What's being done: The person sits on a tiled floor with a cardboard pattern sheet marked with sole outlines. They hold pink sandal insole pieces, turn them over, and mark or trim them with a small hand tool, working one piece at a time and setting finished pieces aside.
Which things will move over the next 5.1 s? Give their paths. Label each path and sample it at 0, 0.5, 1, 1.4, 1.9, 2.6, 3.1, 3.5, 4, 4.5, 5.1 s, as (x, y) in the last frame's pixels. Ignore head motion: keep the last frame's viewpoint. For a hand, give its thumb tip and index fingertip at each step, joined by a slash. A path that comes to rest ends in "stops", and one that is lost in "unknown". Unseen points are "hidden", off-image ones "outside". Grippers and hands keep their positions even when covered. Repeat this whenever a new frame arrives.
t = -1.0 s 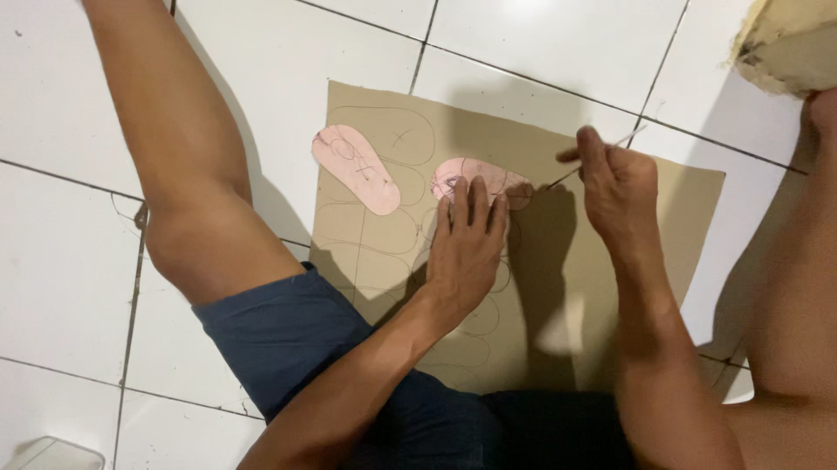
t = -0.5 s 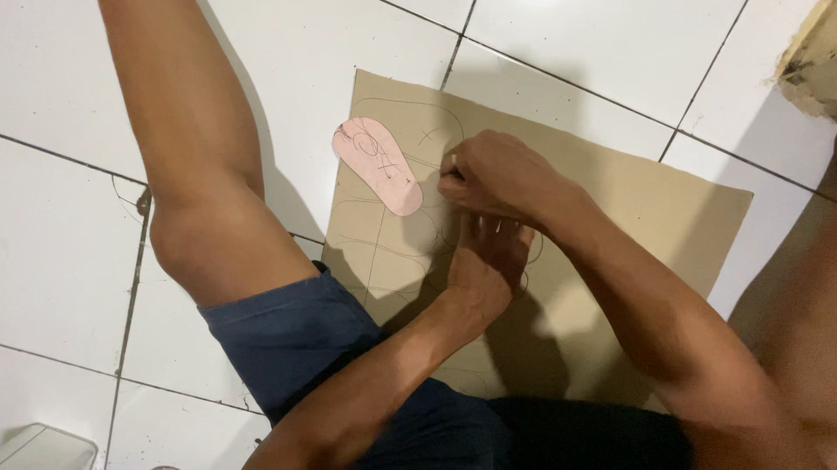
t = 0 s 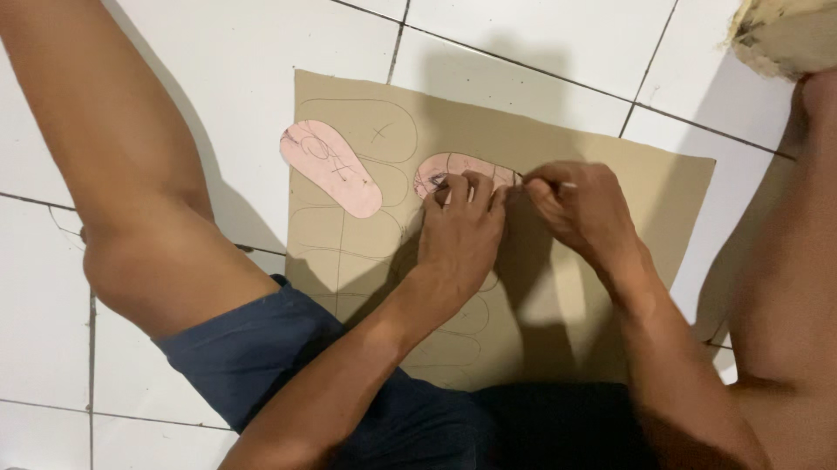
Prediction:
pink insole template with a dark N-shaped mark: (469, 178) (466, 175) (476, 181) (478, 182) (480, 182) (470, 180) (464, 178) (466, 177) (501, 159) (515, 145) (514, 145)
thin marking pen: (552, 183) (541, 197) (530, 212) (562, 233) (433, 262) (412, 164) (533, 178) (540, 184) (549, 190) (557, 196) (563, 190)
left hand: (487, 231)/(481, 209) (494, 226)/(491, 204) (473, 198)/(494, 200) (470, 192)/(473, 204) (478, 191)/(476, 196) (481, 245)/(483, 230) (483, 236)/(479, 211) (465, 202)/(476, 156) (466, 157)/(481, 130) (469, 155)/(469, 126) (468, 154)/(470, 127)
right hand: (541, 181)/(530, 184) (409, 251)/(407, 211) (530, 227)/(533, 193) (538, 214)/(534, 195) (431, 245)/(431, 215) (414, 175)/(427, 177) (518, 174)/(513, 181) (545, 224)/(523, 224) (539, 181)/(542, 169) (548, 182)/(567, 162) (549, 183)/(566, 160)

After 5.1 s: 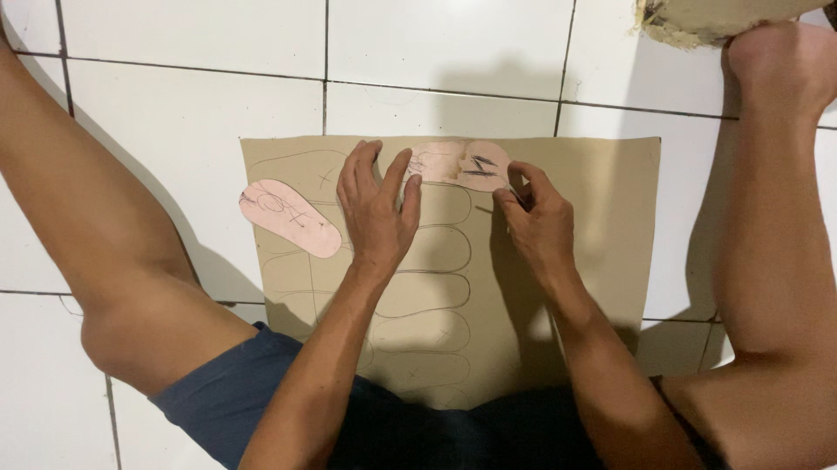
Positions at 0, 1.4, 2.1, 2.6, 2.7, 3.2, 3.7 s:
pink insole template with a dark N-shaped mark: (456, 163) (456, 162) (469, 164) (475, 167) (475, 167) (474, 165) (458, 163)
left hand: (414, 181)/(409, 156) (414, 183)/(412, 156) (457, 163)/(472, 137) (463, 160)/(469, 139) (463, 161)/(467, 140) (459, 153)/(459, 143) (421, 169)/(415, 134)

